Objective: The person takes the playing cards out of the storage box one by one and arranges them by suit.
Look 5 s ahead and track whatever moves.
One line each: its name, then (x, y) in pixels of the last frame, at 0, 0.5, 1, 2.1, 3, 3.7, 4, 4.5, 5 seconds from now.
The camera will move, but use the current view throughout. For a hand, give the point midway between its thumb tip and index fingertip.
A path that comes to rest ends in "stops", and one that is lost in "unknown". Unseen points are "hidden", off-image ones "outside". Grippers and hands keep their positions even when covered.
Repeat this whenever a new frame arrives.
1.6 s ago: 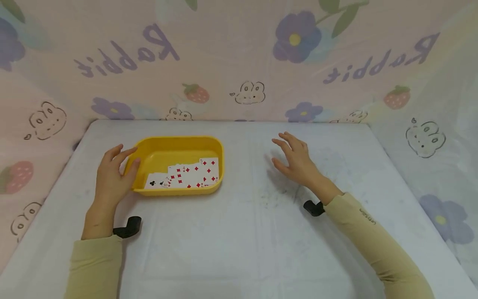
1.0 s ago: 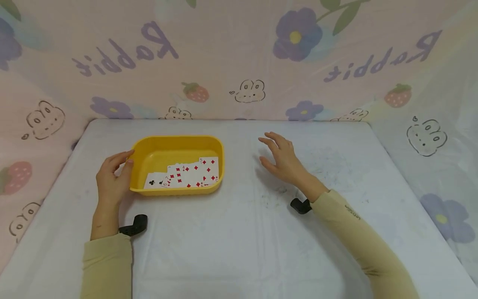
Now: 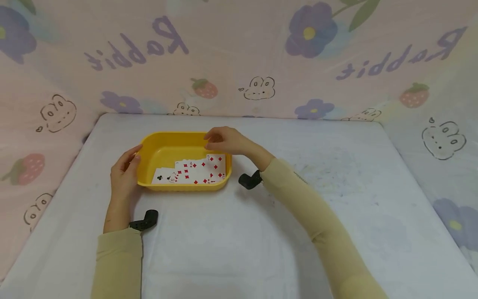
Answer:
four of diamonds card: (200, 172) (200, 172) (199, 173) (213, 147) (248, 142) stops
right hand: (206, 143) (197, 154) (197, 162) (213, 131) (252, 129) (251, 131) (235, 121) (205, 138) (202, 156)

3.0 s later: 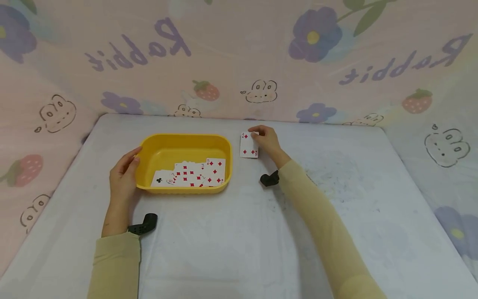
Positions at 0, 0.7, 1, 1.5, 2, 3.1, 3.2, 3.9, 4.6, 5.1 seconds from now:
five of diamonds card: (215, 172) (215, 172) (215, 172) (215, 172) (215, 172) (209, 170) (209, 168) (242, 150) (250, 174) (251, 173)
right hand: (253, 132) (252, 134) (236, 124) (206, 141) (202, 159) (206, 156) (207, 152) (241, 133) (248, 162) (247, 163)

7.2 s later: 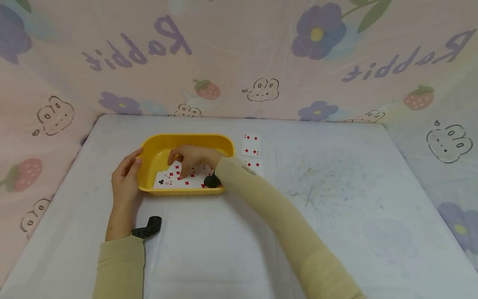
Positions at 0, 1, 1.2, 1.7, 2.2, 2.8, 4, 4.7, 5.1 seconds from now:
eight of diamonds card: (179, 172) (189, 156) (198, 150) (237, 137) (264, 139) (279, 147) stops
right hand: (175, 172) (190, 142) (201, 135) (241, 123) (268, 125) (284, 136) (246, 122) (189, 140) (173, 162)

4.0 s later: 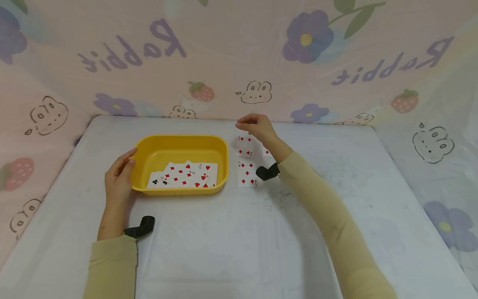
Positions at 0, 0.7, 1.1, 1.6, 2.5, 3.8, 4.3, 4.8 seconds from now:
six of diamonds card: (178, 175) (178, 175) (178, 175) (177, 176) (175, 156) (261, 157) (273, 172) (274, 172)
right hand: (239, 123) (183, 140) (168, 162) (172, 172) (174, 142) (262, 144) (275, 159) (275, 162)

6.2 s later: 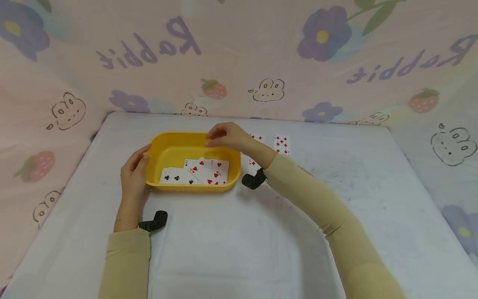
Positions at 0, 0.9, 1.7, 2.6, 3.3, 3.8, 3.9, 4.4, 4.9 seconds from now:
four of hearts card: (205, 172) (205, 172) (207, 172) (216, 150) (263, 143) (292, 149) (298, 148) (310, 148) (307, 148)
right hand: (208, 142) (197, 160) (200, 164) (215, 136) (266, 129) (297, 135) (303, 135) (314, 135) (311, 137)

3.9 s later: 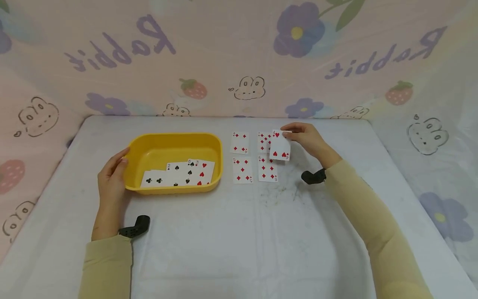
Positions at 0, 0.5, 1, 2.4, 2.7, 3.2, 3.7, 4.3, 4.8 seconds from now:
four of hearts card: (280, 145) (293, 144) (291, 145) (286, 144) stops
three of hearts card: (204, 173) (204, 173) (204, 173) (204, 173) (204, 173) (204, 173) (203, 174) (204, 176) (194, 179)
right hand: (285, 132) (297, 132) (294, 133) (210, 143) (197, 152) (193, 161) (194, 166) (193, 172) (196, 177)

